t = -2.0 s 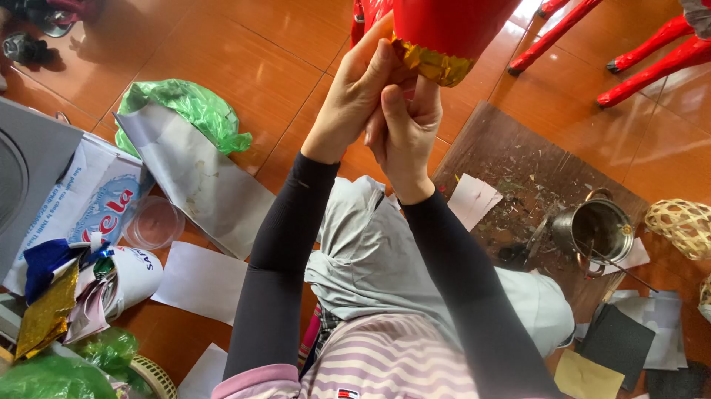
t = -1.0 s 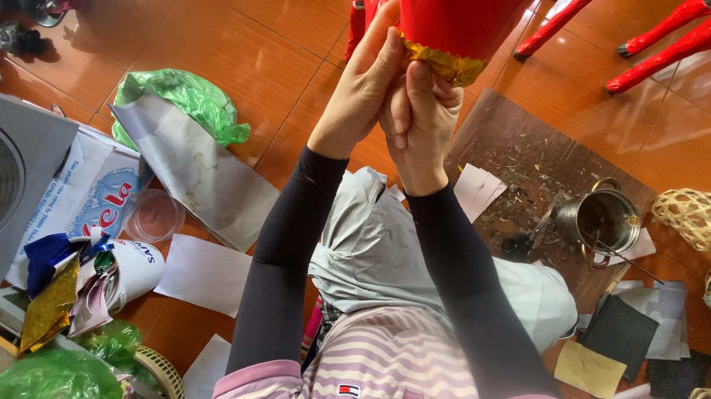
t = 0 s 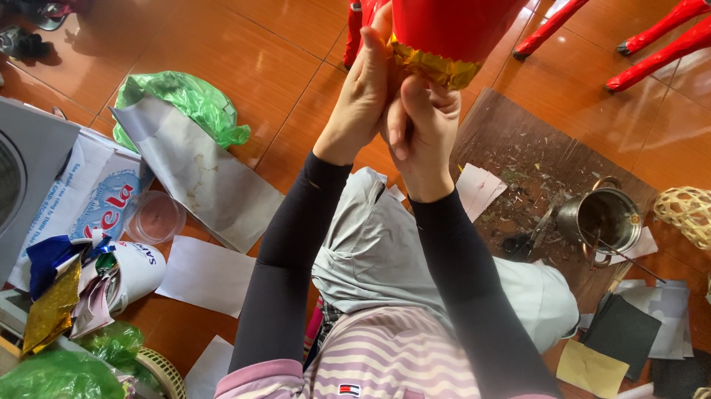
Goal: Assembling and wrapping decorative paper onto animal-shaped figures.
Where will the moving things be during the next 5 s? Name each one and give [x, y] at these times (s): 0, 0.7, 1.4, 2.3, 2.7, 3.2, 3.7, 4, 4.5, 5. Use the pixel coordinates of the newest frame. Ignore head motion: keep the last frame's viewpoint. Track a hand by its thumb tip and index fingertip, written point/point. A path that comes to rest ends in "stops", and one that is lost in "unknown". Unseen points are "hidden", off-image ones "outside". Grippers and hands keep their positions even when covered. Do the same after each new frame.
red paper horse figure with gold trim: [447, 33] [447, 35] [443, 37] [436, 36] [436, 37] [435, 37] [432, 36] stops
left hand: [368, 35]/outside [379, 28]/outside [375, 31]/[401, 2] [368, 28]/outside [362, 34]/outside [367, 27]/[395, 0] [364, 25]/outside [364, 27]/outside [359, 27]/outside [362, 35]/outside
right hand: [419, 81]/[408, 80] [414, 84]/[403, 122] [403, 83]/[388, 80] [408, 99]/[396, 90] [401, 84]/[379, 58] [400, 79]/[374, 81] [392, 109]/[375, 59] [434, 97]/[408, 121] [429, 90]/[394, 73] [409, 104]/[396, 140]

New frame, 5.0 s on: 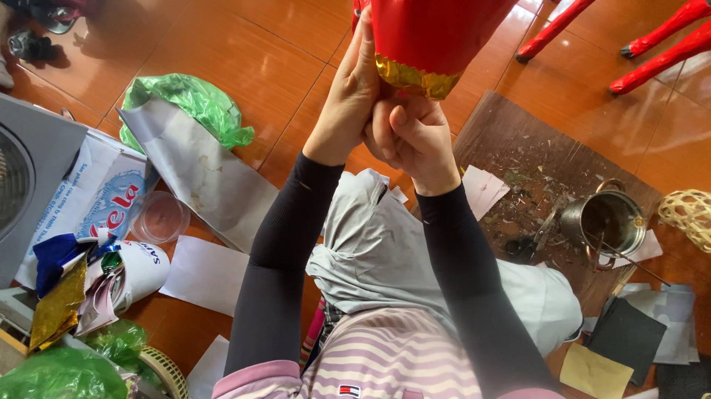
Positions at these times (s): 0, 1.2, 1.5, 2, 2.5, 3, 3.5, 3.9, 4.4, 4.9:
red paper horse figure with gold trim: [429, 38] [425, 42] [423, 40] [416, 39] [416, 36] [412, 38] [415, 38] [390, 36] [394, 54] [421, 62]
left hand: [362, 40]/outside [359, 30]/[386, 2] [356, 30]/[385, 7] [345, 21]/[393, 13] [401, 73]/[405, 57] [401, 66]/[404, 50] [402, 67]/[410, 54] [345, 78]/[344, 31] [317, 24]/[363, 18] [357, 36]/[387, 39]
right hand: [409, 107]/[397, 142] [435, 99]/[390, 72] [447, 110]/[404, 85] [432, 115]/[423, 108] [440, 78]/[433, 59] [433, 76]/[426, 77] [426, 73]/[414, 86] [443, 146]/[434, 161] [467, 36]/outside [502, 31]/[467, 31]

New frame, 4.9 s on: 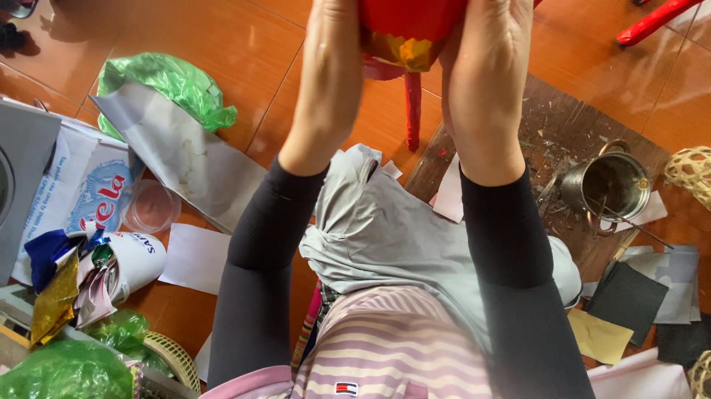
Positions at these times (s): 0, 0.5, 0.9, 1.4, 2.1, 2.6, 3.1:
red paper horse figure with gold trim: [409, 24] [374, 31] [335, 17] outside [483, 43] [443, 82] [435, 85]
left hand: outside [344, 78]/[357, 85] [415, 68]/[412, 69] outside outside [261, 120]/[269, 109] [295, 193]/[302, 186]
right hand: outside [534, 83]/[513, 62] [486, 224]/[477, 219] [482, 175]/[505, 155] [454, 176]/[464, 149] [428, 150]/[437, 136] [452, 104]/[446, 109]

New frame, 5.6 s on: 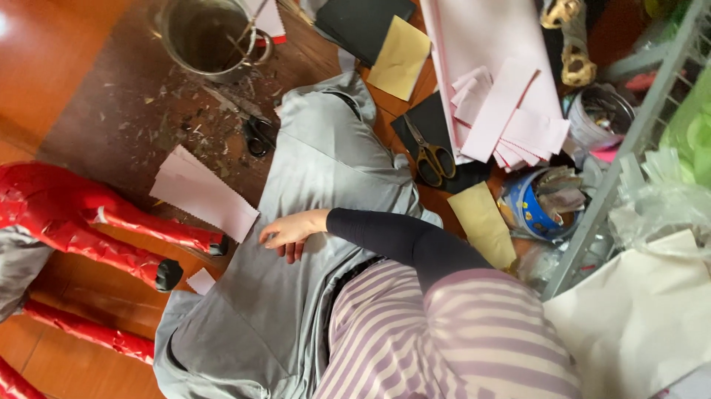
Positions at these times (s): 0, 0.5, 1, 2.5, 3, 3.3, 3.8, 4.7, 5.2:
right hand: [267, 246]/[262, 242] [265, 238]/[258, 235] [241, 233]/[236, 233] [211, 232]/[212, 228] [213, 225]/[216, 222] [196, 246]/[203, 238] [200, 238]/[202, 236] [200, 232]/[200, 232] [200, 228]/[199, 230]

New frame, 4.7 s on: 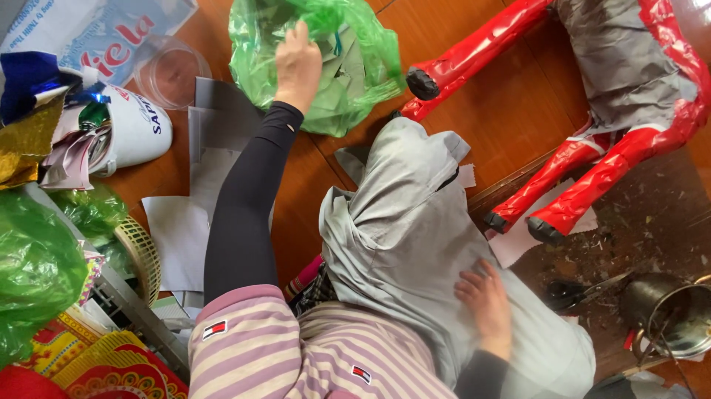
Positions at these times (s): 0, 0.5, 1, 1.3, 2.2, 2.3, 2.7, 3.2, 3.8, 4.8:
printed book page with blue border: hidden hidden hidden hidden [454, 276] [471, 274] [511, 337] [514, 375] [511, 347] [568, 375]
creased printed book page: hidden hidden hidden hidden hidden hidden hidden hidden [548, 319] [323, 207]
small gray paper scraps: hidden hidden hidden hidden [457, 178] [481, 186] [519, 211] stops
left hand: [304, 47]/[302, 49] [304, 43]/[305, 26] [326, 53]/[320, 45] [322, 42]/[320, 46] [439, 261]/[436, 253] [455, 283]/[452, 274] [492, 323]/[496, 311] [505, 294]/[491, 301] [483, 264]/[476, 270] [276, 176]/[270, 148]
right hand: [490, 276]/[481, 259] [490, 272]/[481, 255] [489, 269]/[481, 253] [486, 271]/[479, 254] [447, 322]/[440, 306] [459, 338]/[455, 310] [531, 366]/[563, 367] outside [538, 378]/[552, 383] outside

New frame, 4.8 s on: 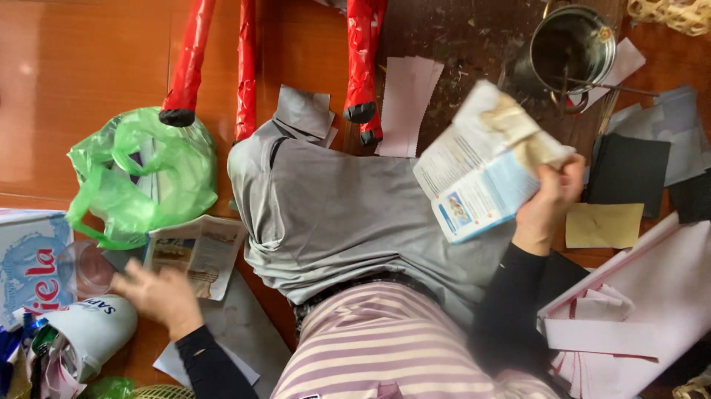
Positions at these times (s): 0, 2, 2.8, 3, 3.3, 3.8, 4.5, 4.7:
printed book page with blue border: [487, 164] [411, 165] [430, 222] [430, 213] [412, 209] [403, 197] [408, 205] [404, 221]
left hand: [163, 269]/[134, 258] [398, 167]/[402, 159] [406, 205]/[405, 190] [387, 206]/[393, 185] [359, 234]/[377, 220] [399, 201]/[404, 191] [396, 187]/[401, 179] [397, 190]/[406, 181]
right hand: [545, 166]/[550, 161] [596, 382]/[518, 374] [422, 173]/[421, 189] [433, 167]/[432, 181] [448, 147]/[451, 157] [422, 172]/[416, 177] [407, 187]/[411, 181] [411, 172]/[408, 181]

